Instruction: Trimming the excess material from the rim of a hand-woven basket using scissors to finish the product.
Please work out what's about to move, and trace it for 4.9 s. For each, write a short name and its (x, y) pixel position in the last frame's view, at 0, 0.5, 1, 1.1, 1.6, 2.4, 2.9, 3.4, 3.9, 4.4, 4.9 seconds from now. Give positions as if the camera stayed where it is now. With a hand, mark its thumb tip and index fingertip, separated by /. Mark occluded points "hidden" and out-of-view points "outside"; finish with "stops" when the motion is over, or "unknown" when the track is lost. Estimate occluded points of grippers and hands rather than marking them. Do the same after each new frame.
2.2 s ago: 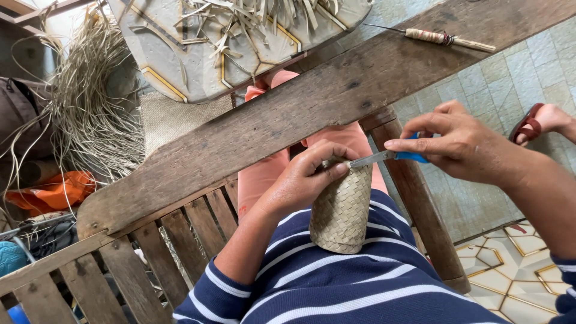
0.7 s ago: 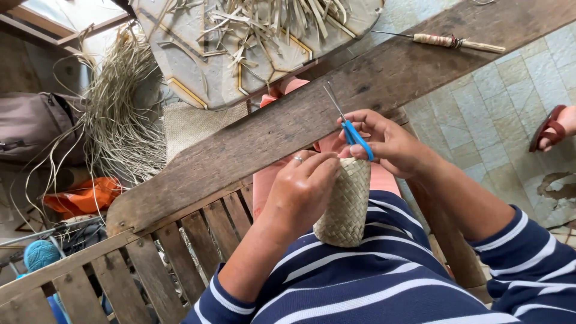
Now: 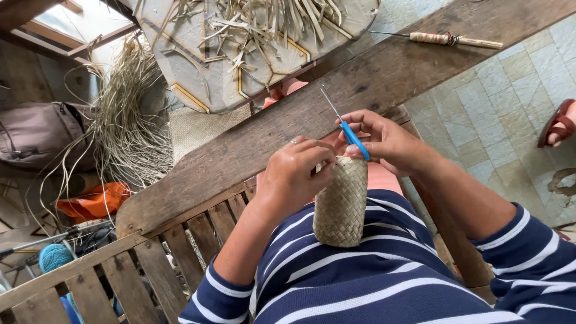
blue-handled scissors: (344, 124) (400, 163) (403, 172) (405, 172) (403, 174) (394, 186) (380, 93) (363, 83) (358, 77) stops
small woven straw basket: (341, 202) (343, 203) (351, 208) (352, 209) (353, 209) (351, 209) (344, 207) (344, 208) (338, 206) (341, 208) (344, 215)
left hand: (332, 164)/(330, 161) (328, 163)/(328, 164) (342, 167)/(340, 170) (343, 168)/(340, 173) (346, 168)/(342, 176) (343, 168)/(337, 179) (339, 168)/(342, 162) (338, 172)/(346, 166) (337, 174)/(336, 167) (333, 168)/(339, 158) (344, 170)/(353, 164)
right hand: (349, 149)/(343, 121) (421, 169)/(392, 151) (437, 180)/(402, 167) (445, 179)/(406, 166) (451, 183)/(404, 168) (399, 194)/(390, 182) (404, 104)/(393, 93) (382, 81)/(383, 83) (384, 79)/(374, 79) (350, 177)/(341, 166) (363, 180)/(348, 172)

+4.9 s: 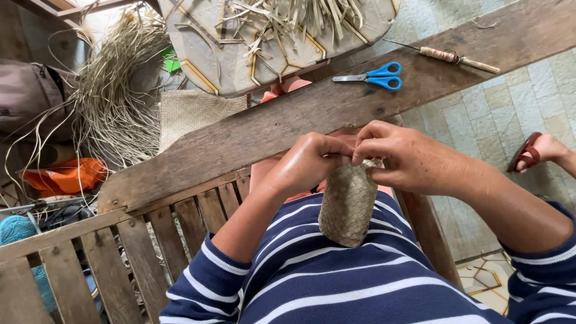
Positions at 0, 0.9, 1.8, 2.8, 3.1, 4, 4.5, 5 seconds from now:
small woven straw basket: (348, 202) (348, 198) (351, 187) (339, 185) (330, 193) (326, 184) (306, 159) (311, 160)
left hand: (352, 160)/(361, 155) (348, 167)/(359, 150) (350, 179)/(340, 118) (355, 214)/(329, 138) (340, 232)/(322, 154) (317, 197)/(311, 146) (290, 162)/(288, 130) (316, 201)/(296, 136)
right hand: (371, 170)/(358, 161) (371, 164)/(362, 139) (369, 168)/(370, 151) (349, 165)/(353, 135) (348, 174)/(353, 143) outside/(357, 307) unknown

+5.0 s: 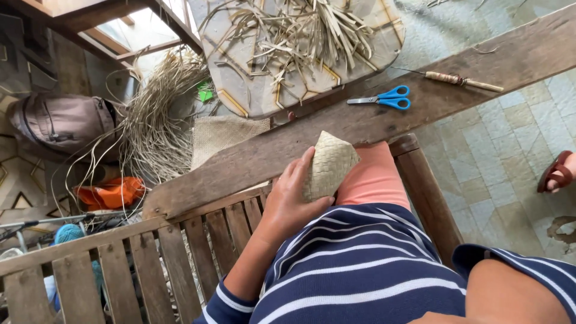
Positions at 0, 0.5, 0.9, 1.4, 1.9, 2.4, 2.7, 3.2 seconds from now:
small woven straw basket: (328, 167) (337, 213) (340, 217) (342, 215) stops
left hand: (332, 204)/(314, 147) (325, 245)/(330, 184) (325, 245)/(337, 189) (325, 242)/(338, 190) stops

